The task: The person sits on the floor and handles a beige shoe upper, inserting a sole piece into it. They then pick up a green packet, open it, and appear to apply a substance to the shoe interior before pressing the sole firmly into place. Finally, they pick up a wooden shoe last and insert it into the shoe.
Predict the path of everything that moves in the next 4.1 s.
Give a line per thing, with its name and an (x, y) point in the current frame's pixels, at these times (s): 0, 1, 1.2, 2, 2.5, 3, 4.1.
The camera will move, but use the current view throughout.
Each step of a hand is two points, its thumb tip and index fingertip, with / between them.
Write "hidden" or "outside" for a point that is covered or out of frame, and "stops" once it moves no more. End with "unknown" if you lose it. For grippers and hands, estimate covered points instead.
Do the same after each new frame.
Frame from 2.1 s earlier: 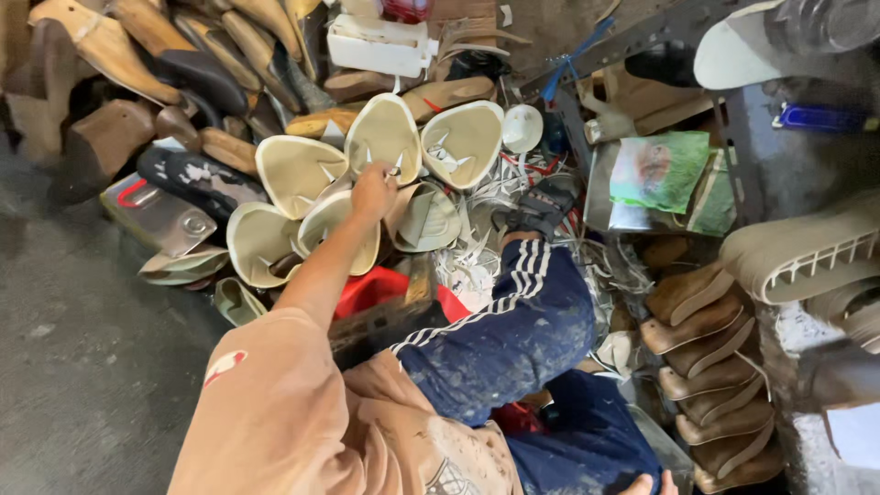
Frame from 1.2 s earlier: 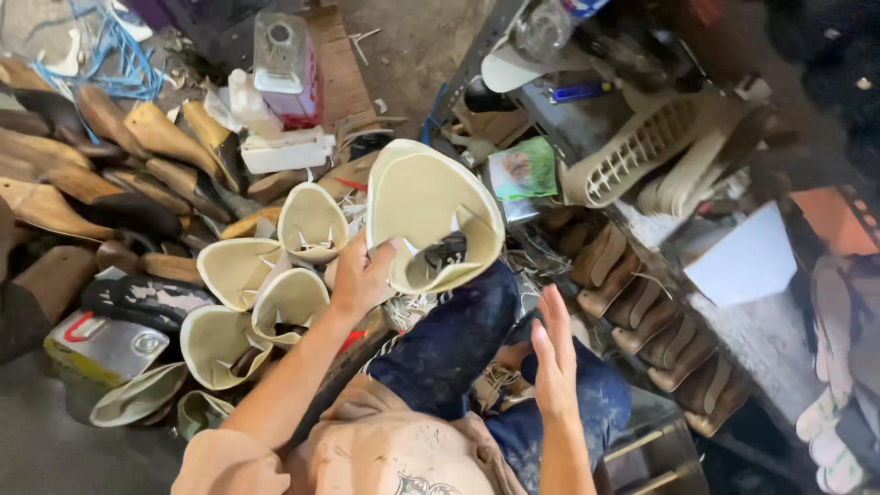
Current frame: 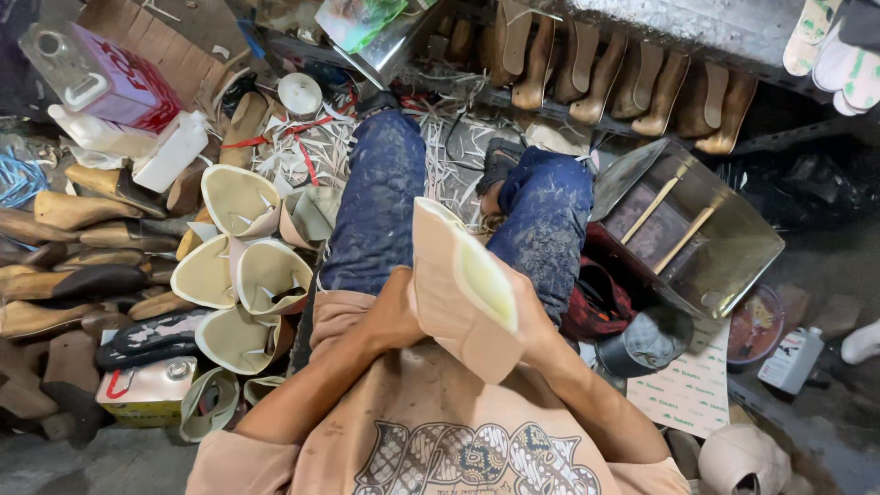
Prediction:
beige shoe upper: (465, 292) (422, 375) (446, 290) (406, 252) stops
metal tin covered with green packets: (374, 28) (374, 28) (374, 28) (374, 28) (357, 71) (434, 165) (477, 157)
left hand: (457, 304)/(437, 318) (453, 324)/(430, 321) (356, 199)/(361, 195) (363, 43)/(367, 69) (329, 122)/(328, 128) (357, 200)/(360, 189) (564, 254)/(546, 248)
right hand: (462, 317)/(461, 262) (519, 309)/(496, 286) (528, 304)/(524, 280) (535, 191)/(549, 163) (535, 185)/(548, 157) (566, 208)/(546, 169) (597, 189)/(592, 221)

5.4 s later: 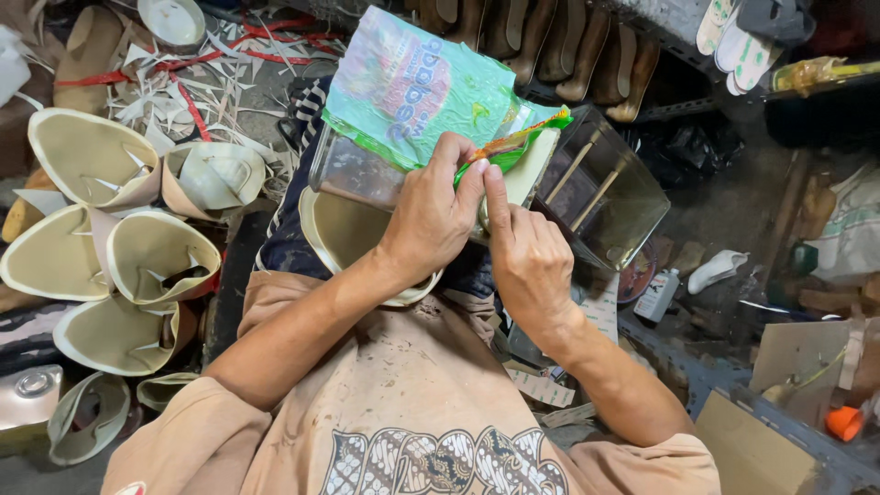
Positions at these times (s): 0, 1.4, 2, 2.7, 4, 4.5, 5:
beige shoe upper: (355, 245) (355, 245) (355, 245) (355, 245) (357, 202) (327, 322) (336, 305)
metal tin covered with green packets: (429, 127) (437, 125) (471, 129) (429, 133) outside stops
cream crescent-shaped insert piece: (529, 168) (528, 169) (574, 224) (487, 286) hidden (473, 278) (473, 278)
left hand: (482, 170)/(476, 171) (479, 166)/(469, 169) (532, 293)/(527, 261) (359, 105)/(364, 97) (251, 26)/(210, 31) (413, 277)/(399, 292) (405, 296)/(393, 289)
right hand: (511, 222)/(494, 182) (517, 213)/(505, 168) (584, 276)/(581, 259) (535, 232)/(515, 189) (456, 229)/(449, 201) (441, 258)/(434, 241) (528, 240)/(522, 224)

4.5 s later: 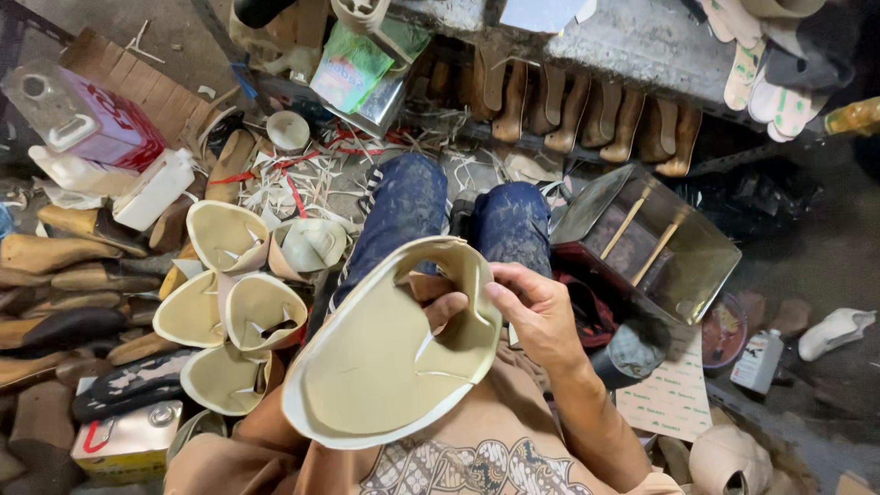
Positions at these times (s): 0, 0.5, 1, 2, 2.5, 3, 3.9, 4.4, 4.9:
beige shoe upper: (395, 344) (414, 333) (475, 360) (431, 354) (402, 244) (402, 239) (416, 243) stops
cream crescent-shaped insert piece: (514, 334) (514, 334) (514, 334) (514, 334) (549, 317) (495, 239) (449, 253) (447, 251) (441, 247)
left hand: (467, 317)/(456, 331) (460, 332)/(450, 328) (462, 318)/(449, 340) (432, 309)/(425, 289) (428, 233)/(422, 225) (421, 250)/(418, 234) stops
right hand: (486, 293)/(479, 279) (568, 281)/(561, 267) (497, 286)/(487, 274) (527, 306)/(514, 288) (566, 324)/(569, 320) (505, 228)/(509, 222) (456, 239)/(458, 234) stops

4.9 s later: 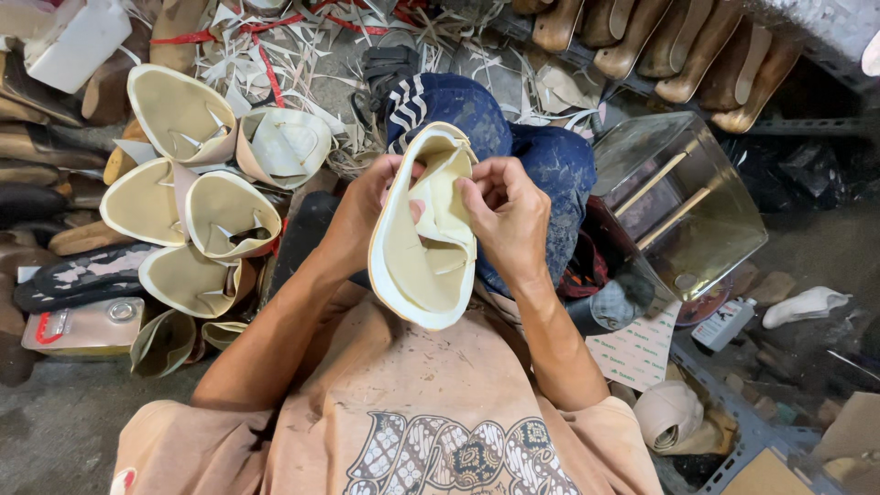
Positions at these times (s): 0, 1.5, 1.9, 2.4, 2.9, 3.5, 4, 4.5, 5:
beige shoe upper: (424, 227) (466, 352) (459, 367) (459, 342) (459, 344) (465, 328) (460, 327) (474, 356) (470, 377)
left hand: (424, 211)/(421, 181) (468, 287)/(460, 253) (477, 299)/(471, 261) (479, 287)/(469, 232) (474, 280)/(466, 229) (467, 263)/(457, 217) (444, 244)/(405, 193) (443, 258)/(459, 237) (435, 263)/(448, 268)
right hand: (466, 189)/(475, 182) (480, 270)/(503, 206) (483, 292)/(500, 221) (492, 274)/(512, 202) (526, 265)/(522, 199) (523, 305)/(529, 200) (468, 314)/(501, 216) (457, 298)/(488, 261) (488, 290)/(527, 254)

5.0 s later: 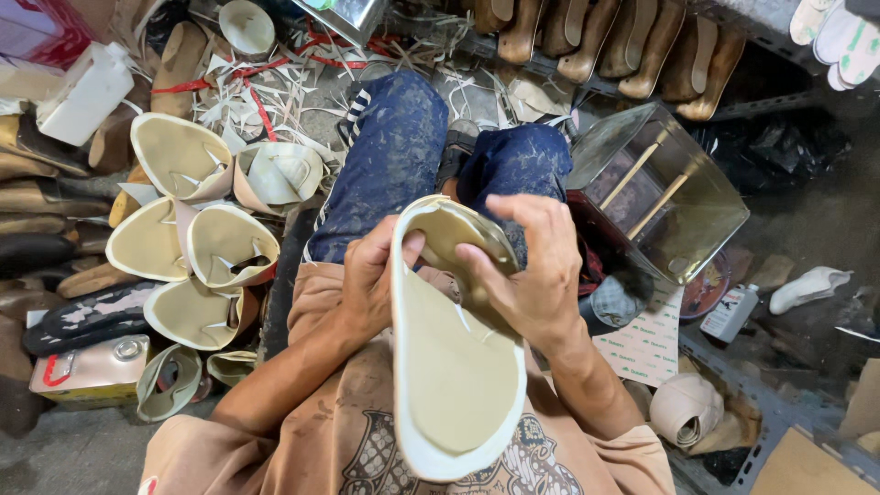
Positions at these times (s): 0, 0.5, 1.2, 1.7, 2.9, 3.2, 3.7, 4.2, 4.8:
beige shoe upper: (457, 337) (465, 357) (475, 348) (454, 333) (460, 238) (479, 253) (482, 226) (457, 217) (444, 238)
left hand: (414, 235)/(428, 241) (461, 268)/(463, 234) (428, 239)/(438, 247) (419, 224)/(426, 214) (394, 180)/(418, 193) (432, 215)/(441, 220) (441, 212)/(447, 222) (447, 229)/(431, 238) (432, 227)/(421, 250)
right hand: (463, 251)/(494, 210) (456, 259)/(451, 228) (468, 247)/(470, 227) (472, 265)/(473, 246) (529, 269)/(525, 262) (529, 262)/(556, 226) (518, 252)/(541, 209) (437, 261)/(464, 246) (471, 242)/(475, 270)

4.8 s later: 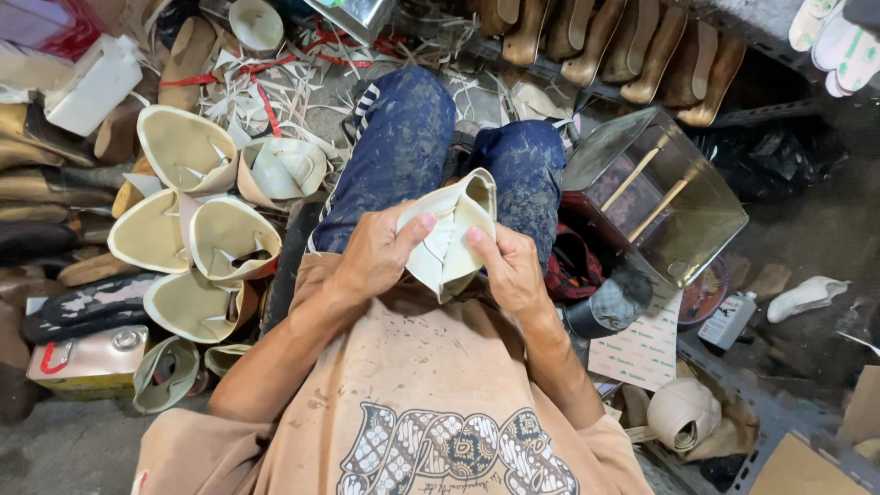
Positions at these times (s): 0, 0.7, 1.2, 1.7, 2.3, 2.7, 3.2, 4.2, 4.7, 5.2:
beige shoe upper: (450, 234) (467, 245) (449, 238) (444, 235) (435, 210) (426, 203) (420, 203) (435, 223) (423, 229) (478, 211)
left hand: (439, 221)/(426, 244) (434, 235)/(436, 227) (431, 246)/(425, 254) (407, 239)/(403, 252) (423, 226)/(417, 248) (384, 223)/(414, 231) (403, 230)/(396, 243) (401, 227)/(419, 213) (387, 228)/(407, 213) (422, 136)/(459, 150)
right hand: (476, 239)/(478, 266) (478, 292)/(479, 233) (443, 250)/(449, 252) (464, 244)/(461, 218) (433, 266)/(444, 249) (474, 231)/(471, 239) (440, 247)/(445, 217) (445, 205)/(444, 206) (461, 207)/(442, 201) (519, 245)/(528, 221)

